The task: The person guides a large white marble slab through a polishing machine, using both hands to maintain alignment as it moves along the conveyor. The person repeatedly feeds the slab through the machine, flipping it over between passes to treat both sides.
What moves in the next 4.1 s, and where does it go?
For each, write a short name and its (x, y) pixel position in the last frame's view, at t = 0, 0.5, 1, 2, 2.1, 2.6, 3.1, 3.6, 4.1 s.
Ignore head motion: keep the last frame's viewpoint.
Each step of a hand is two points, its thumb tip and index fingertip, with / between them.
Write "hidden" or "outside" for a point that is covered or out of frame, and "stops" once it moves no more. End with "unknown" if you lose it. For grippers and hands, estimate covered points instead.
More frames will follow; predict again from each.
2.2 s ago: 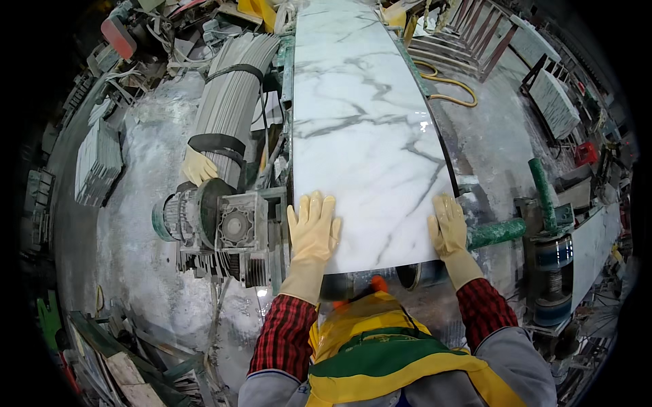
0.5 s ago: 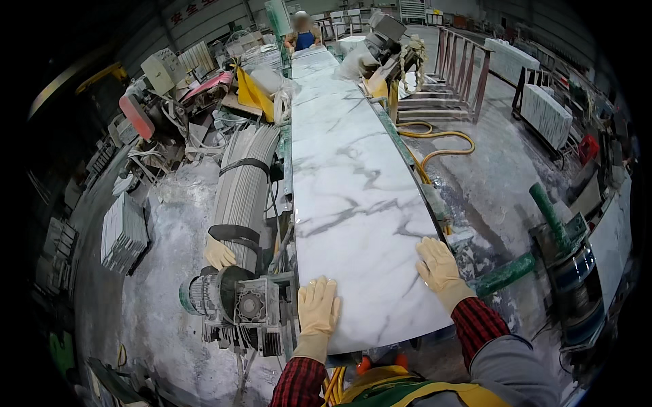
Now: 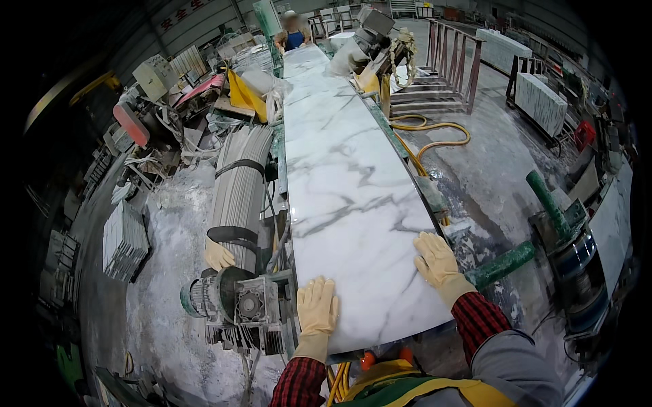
white marble slab with dark zigzag vein: (365, 270) (364, 271) (363, 274) (371, 278) (374, 278) (374, 288) (374, 295) (374, 302) (377, 294)
left hand: (336, 299)/(331, 282) (336, 302)/(331, 285) (337, 304)/(331, 287) (336, 306)/(331, 291) (337, 305)/(332, 290) (332, 324)/(328, 307) (333, 353)/(333, 337) (334, 327)/(333, 309) (335, 300)/(331, 281)
right hand: (418, 260)/(418, 241) (419, 263)/(419, 244) (419, 265)/(419, 246) (432, 293)/(434, 277) (438, 306)/(440, 291) (444, 323)/(445, 312) (447, 334)/(447, 321) (450, 342)/(450, 330) (456, 335)/(470, 315)

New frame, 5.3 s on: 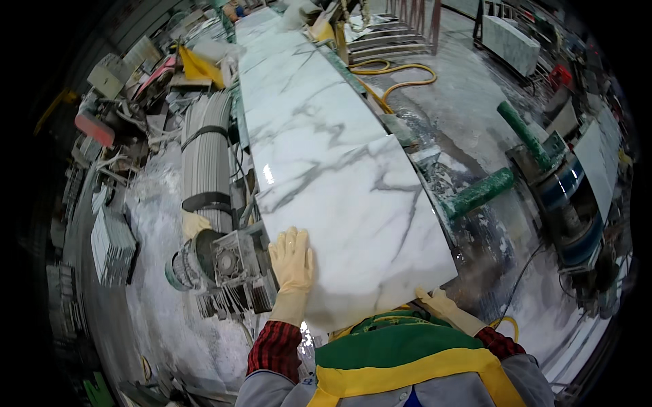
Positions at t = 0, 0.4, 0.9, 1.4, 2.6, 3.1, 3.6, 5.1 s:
white marble slab with dark zigzag vein: (354, 229) (362, 232) (366, 231) (421, 211) (553, 227) (561, 220) (569, 208) (573, 204)
left hand: (308, 250)/(302, 231) (287, 194)/(282, 178) (311, 178)/(296, 179) (329, 177)/(293, 180) (529, 181)/(513, 182) (542, 177)/(526, 178) (547, 168)/(539, 164) (553, 171)/(550, 163)
right hand: (414, 291)/(426, 304) (409, 292)/(413, 301) (403, 289)/(394, 290) (459, 268)/(452, 268) (576, 252)/(571, 257) (564, 285)/(554, 285) (571, 266)/(564, 270) (571, 266)/(564, 275)

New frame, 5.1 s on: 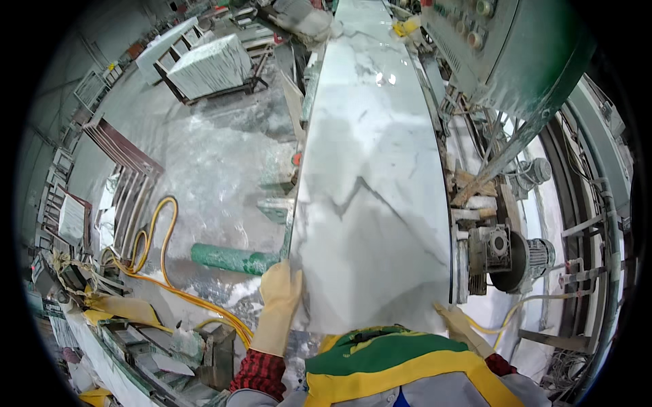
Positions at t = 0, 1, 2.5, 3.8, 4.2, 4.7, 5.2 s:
white marble slab with dark zigzag vein: (372, 246) (368, 233) (373, 228) (358, 265) (346, 271) stops
white marble slab with cloudy grey veins: (124, 371) (124, 371) (124, 371) (124, 371) (124, 371) (124, 371) outside
left hand: (298, 273)/(289, 262) (335, 254)/(332, 229) (333, 234)/(333, 214) (234, 357)/(225, 349) outside outside outside
right hand: (434, 306)/(435, 311) (403, 265)/(411, 243) (408, 238)/(410, 221) (433, 279)/(430, 265) (435, 298)/(436, 284) (376, 370)/(376, 364) outside

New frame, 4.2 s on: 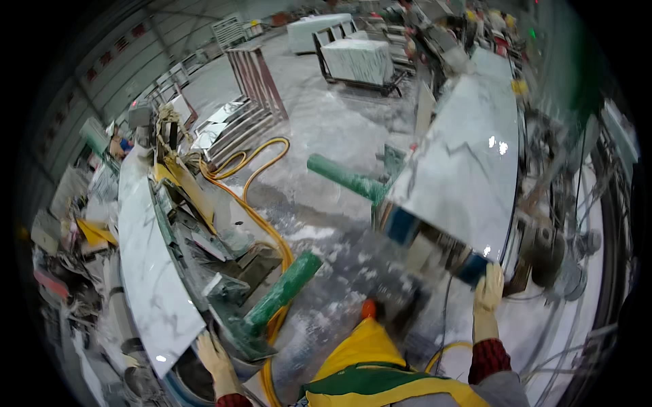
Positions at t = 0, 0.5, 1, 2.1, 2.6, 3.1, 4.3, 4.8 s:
white marble slab with cloudy grey veins: (161, 315) (161, 315) (205, 308) (219, 316) (221, 322) (213, 309) (217, 315) (216, 315)
left hand: (214, 342)/(206, 333) (206, 371)/(197, 361) (183, 376)/(172, 367) (178, 359)/(166, 349) stops
right hand: (483, 279)/(487, 266) (403, 330)/(406, 324) (269, 362)/(263, 355) (190, 291)/(182, 277) (183, 274)/(176, 262) (201, 312)/(191, 298) (215, 329)/(206, 316) (217, 332)/(208, 319)

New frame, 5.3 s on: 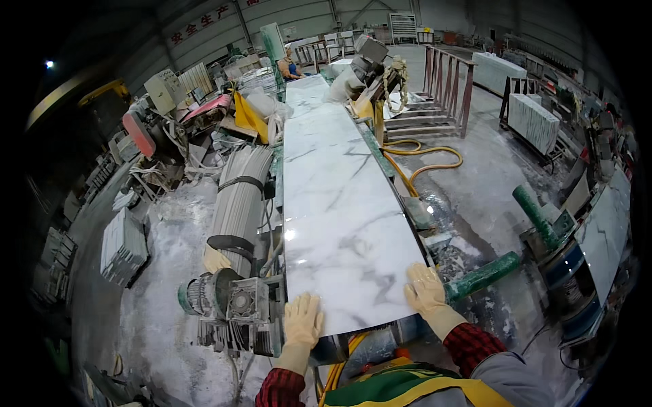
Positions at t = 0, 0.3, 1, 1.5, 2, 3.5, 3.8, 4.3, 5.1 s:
white marble slab with cloudy grey veins: (352, 270) (351, 271) (355, 277) (353, 278) (353, 275) (356, 285) (356, 286) (357, 288) (361, 291)
left hand: (319, 315)/(314, 298) (318, 337)/(315, 319) (314, 282)/(310, 267) (314, 281)/(310, 266) (313, 274)/(309, 259) (310, 271)/(307, 255) stops
right hand: (407, 287)/(409, 270) (407, 290)/(409, 273) (406, 298)/(408, 280) (410, 301)/(411, 284) (409, 300)/(412, 282) (412, 309)/(415, 291) (413, 310)/(415, 292) (413, 314)/(416, 295) (415, 319)/(417, 300)

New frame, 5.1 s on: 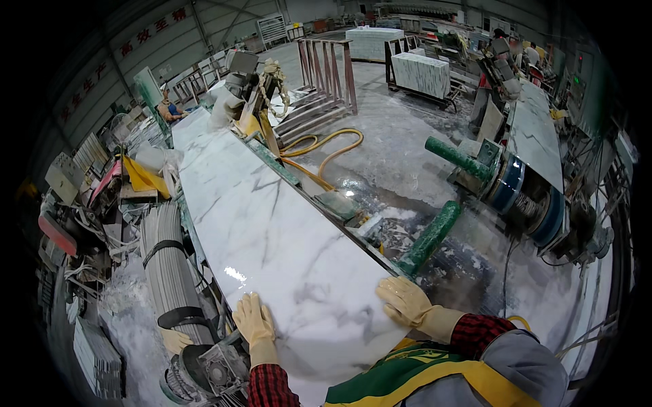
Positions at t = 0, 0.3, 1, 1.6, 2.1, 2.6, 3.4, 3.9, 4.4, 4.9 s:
white marble slab with cloudy grey veins: (321, 307) (324, 308) (327, 312) (330, 319) (335, 319) (342, 320) (339, 313) (390, 284) (503, 225) (515, 239)
left hand: (265, 308)/(253, 295) (266, 308)/(255, 295) (267, 308)/(257, 297) (269, 309)/(259, 299) (272, 310)/(262, 300) (273, 314)/(262, 304) (261, 286)/(252, 289) (286, 298)/(276, 308) (433, 234)/(428, 247) (474, 220)/(461, 229)
right hand: (387, 309)/(379, 291) (389, 309)/(382, 293) (393, 310)/(384, 295) (408, 316)/(404, 297) (423, 317)/(422, 296) (427, 333)/(422, 335) (395, 352)/(388, 356) (449, 316)/(445, 311) (543, 229)/(539, 225) (548, 238)/(544, 243)

